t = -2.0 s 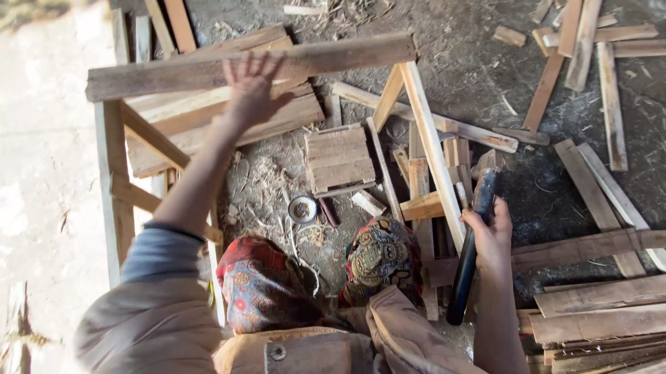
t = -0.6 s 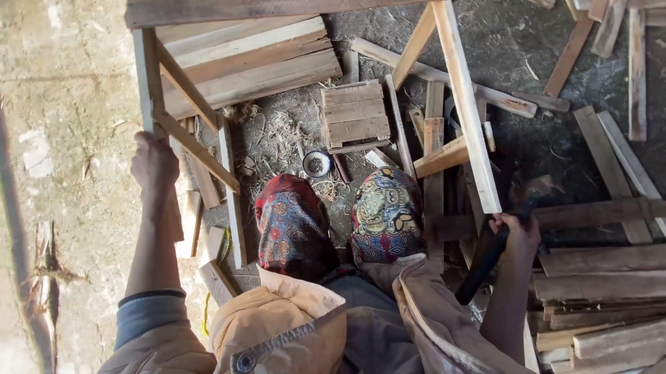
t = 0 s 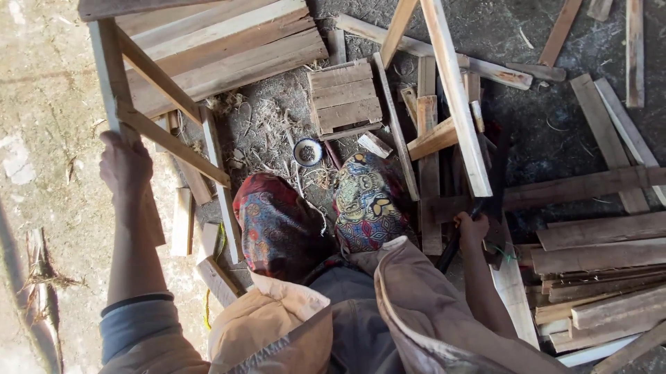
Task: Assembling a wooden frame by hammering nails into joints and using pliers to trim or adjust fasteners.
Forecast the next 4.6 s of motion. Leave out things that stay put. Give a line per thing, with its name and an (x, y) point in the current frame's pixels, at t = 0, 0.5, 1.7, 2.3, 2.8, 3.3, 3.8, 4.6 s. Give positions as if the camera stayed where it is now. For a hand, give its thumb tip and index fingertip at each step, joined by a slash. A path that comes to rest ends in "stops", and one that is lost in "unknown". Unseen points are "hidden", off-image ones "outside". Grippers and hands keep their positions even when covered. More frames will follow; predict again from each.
wooden frame: (198, 3) (117, 91) (258, 2) outside stops
left hand: (132, 136)/(121, 142) (138, 152)/(122, 140) (143, 157)/(134, 148) (141, 160)/(135, 153) (141, 155)/(129, 148) (142, 154)/(131, 145) (143, 154)/(131, 148) (144, 154)/(125, 138)
right hand: (463, 213)/(467, 212) (462, 211)/(477, 200) (541, 118)/(548, 103) outside outside outside outside (434, 43)/(452, 26)

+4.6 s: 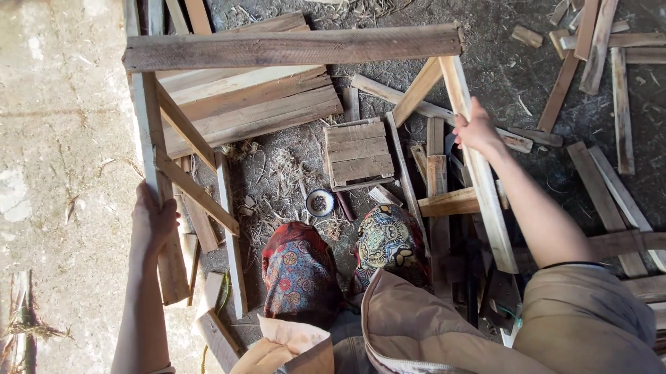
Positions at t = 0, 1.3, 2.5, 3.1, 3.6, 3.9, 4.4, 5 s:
wooden frame: (295, 48) (292, 65) (303, 54) (338, 57) (322, 57) (324, 57) (312, 55) (298, 50)
left hand: (173, 201)/(155, 184) (355, 79)/(366, 42) (197, 187)/(162, 146) (162, 218)/(145, 187) (165, 201)/(160, 192) (170, 196)/(158, 190) (167, 161)/(157, 172) (162, 179)/(149, 179)
right hand: (458, 112)/(475, 97) (452, 124)/(461, 110) (443, 107)/(460, 93) (472, 177)/(470, 168) (468, 176)/(478, 168) (468, 180)/(480, 173) stops

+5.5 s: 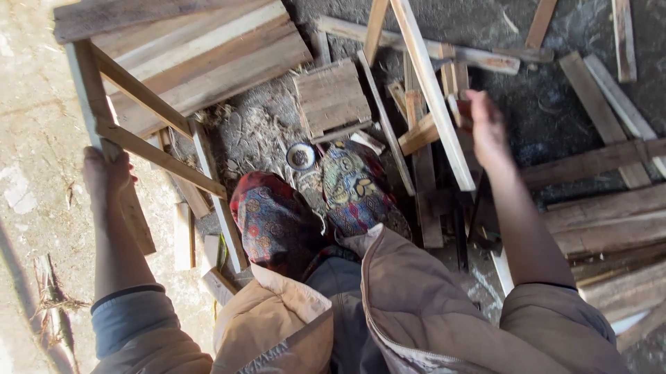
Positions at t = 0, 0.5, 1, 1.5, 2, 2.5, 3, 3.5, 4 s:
wooden frame: (187, 5) (100, 93) (95, 95) (95, 102) (148, 5) (219, 1) (226, 10) (219, 19) (241, 15)
black-handled hammer: (459, 226) (457, 221) (462, 221) (494, 205) (460, 225) (437, 247) stops
dark hand saw: (482, 203) (482, 203) (482, 203) (482, 203) (482, 203) (482, 203) (494, 162) (509, 169) (509, 169)
red-handled pliers: hidden (492, 117) (492, 117) (492, 117) (492, 117) (492, 117) (492, 117) (489, 118) (493, 137)
left hand: (124, 153)/(108, 154) (121, 146)/(104, 142) (124, 150)/(107, 147) (123, 160)/(112, 157) (124, 155)/(107, 154) (120, 166)/(101, 167) (111, 162)/(88, 167) (111, 166)/(90, 172) (124, 160)/(106, 161)
right hand: (478, 98)/(464, 93) (441, 198)/(451, 192) (456, 208)/(473, 200) (484, 184)/(484, 185) (451, 198)/(461, 194) (514, 146)/(513, 142) (492, 140)/(516, 115) (484, 134)/(489, 132) (483, 148)/(489, 148)

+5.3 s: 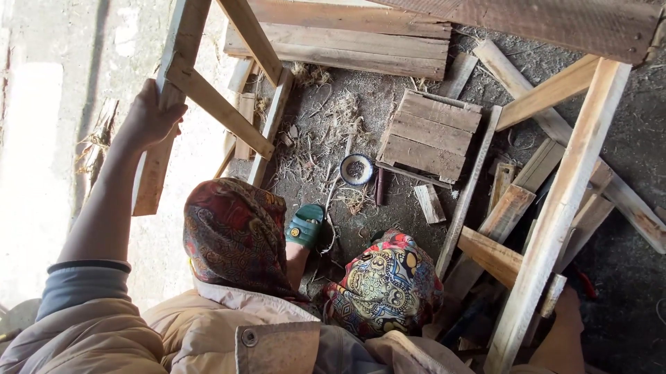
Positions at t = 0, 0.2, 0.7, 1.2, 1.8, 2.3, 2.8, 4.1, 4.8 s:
wooden frame: (458, 8) (456, 14) (200, 96) (159, 143) (164, 134) (176, 142) (176, 142) (408, 0) (417, 11)
red-handled pliers: (583, 283) (581, 285) (626, 286) (655, 278) outside outside outside outside outside
left hand: (181, 109)/(168, 97) (179, 109)/(170, 96) (177, 129)/(164, 95) (177, 163)/(148, 118) (179, 187)/(133, 142) (153, 212)/(102, 170) (153, 223)/(112, 180) (660, 56)/(649, 72) outside/(656, 88)
right hand: (560, 280)/(574, 281) (567, 275)/(583, 277) (601, 289)/(622, 290) (657, 234)/(650, 227) (653, 259)/outside outside outside outside outside

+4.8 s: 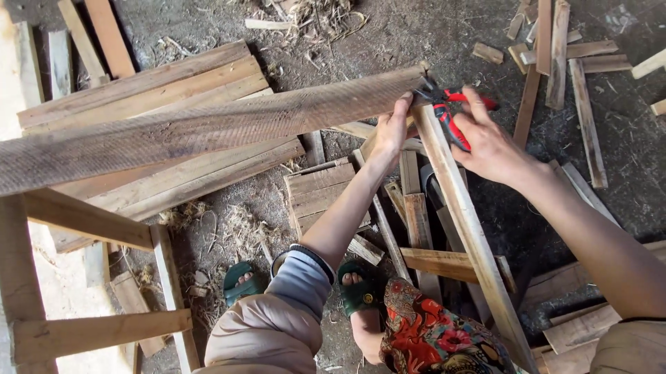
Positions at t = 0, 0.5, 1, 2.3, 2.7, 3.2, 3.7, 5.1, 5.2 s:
wooden frame: (219, 127) (220, 133) (219, 133) (223, 131) (224, 133) (226, 132) stops
red-handled pliers: (447, 106) (451, 105) (456, 81) (460, 80) (467, 76) (465, 79) (479, 77) (475, 69) (475, 69)
left hand: (411, 92)/(409, 104) (408, 99)/(408, 99) (405, 100)/(414, 101) (409, 100)/(416, 103) (410, 101)/(415, 104) (410, 100)/(414, 104) (413, 101)/(419, 106) (416, 99)/(423, 102) (416, 98)/(424, 101)
right hand: (457, 148)/(459, 128) (464, 132)/(464, 116) (474, 106)/(476, 75) (477, 81)/(471, 60) (496, 89)/(482, 57) (486, 89)/(489, 53) (492, 83)/(507, 44) (503, 77)/(499, 28) (505, 81)/(498, 30)

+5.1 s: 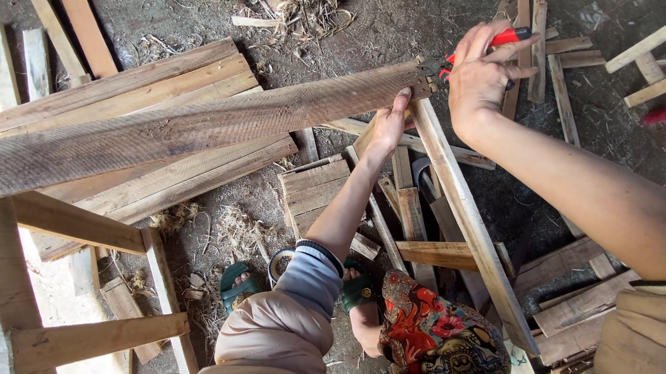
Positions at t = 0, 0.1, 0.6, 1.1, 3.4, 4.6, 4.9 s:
red-handled pliers: (463, 60) (463, 61) (468, 82) (468, 80) (474, 92) (464, 87) (467, 88)
left hand: (406, 91)/(412, 94) (406, 90)/(413, 94) (406, 89)/(413, 95) (408, 90)/(416, 96) (409, 89)/(417, 104) (411, 91)/(415, 107) (411, 93)/(417, 112)
right hand: (491, 69)/(487, 20) (492, 72)/(485, 21) (476, 78)/(473, 44) (473, 99)/(465, 61) (471, 102)/(481, 87) (451, 94)/(465, 103) (455, 92)/(465, 102)

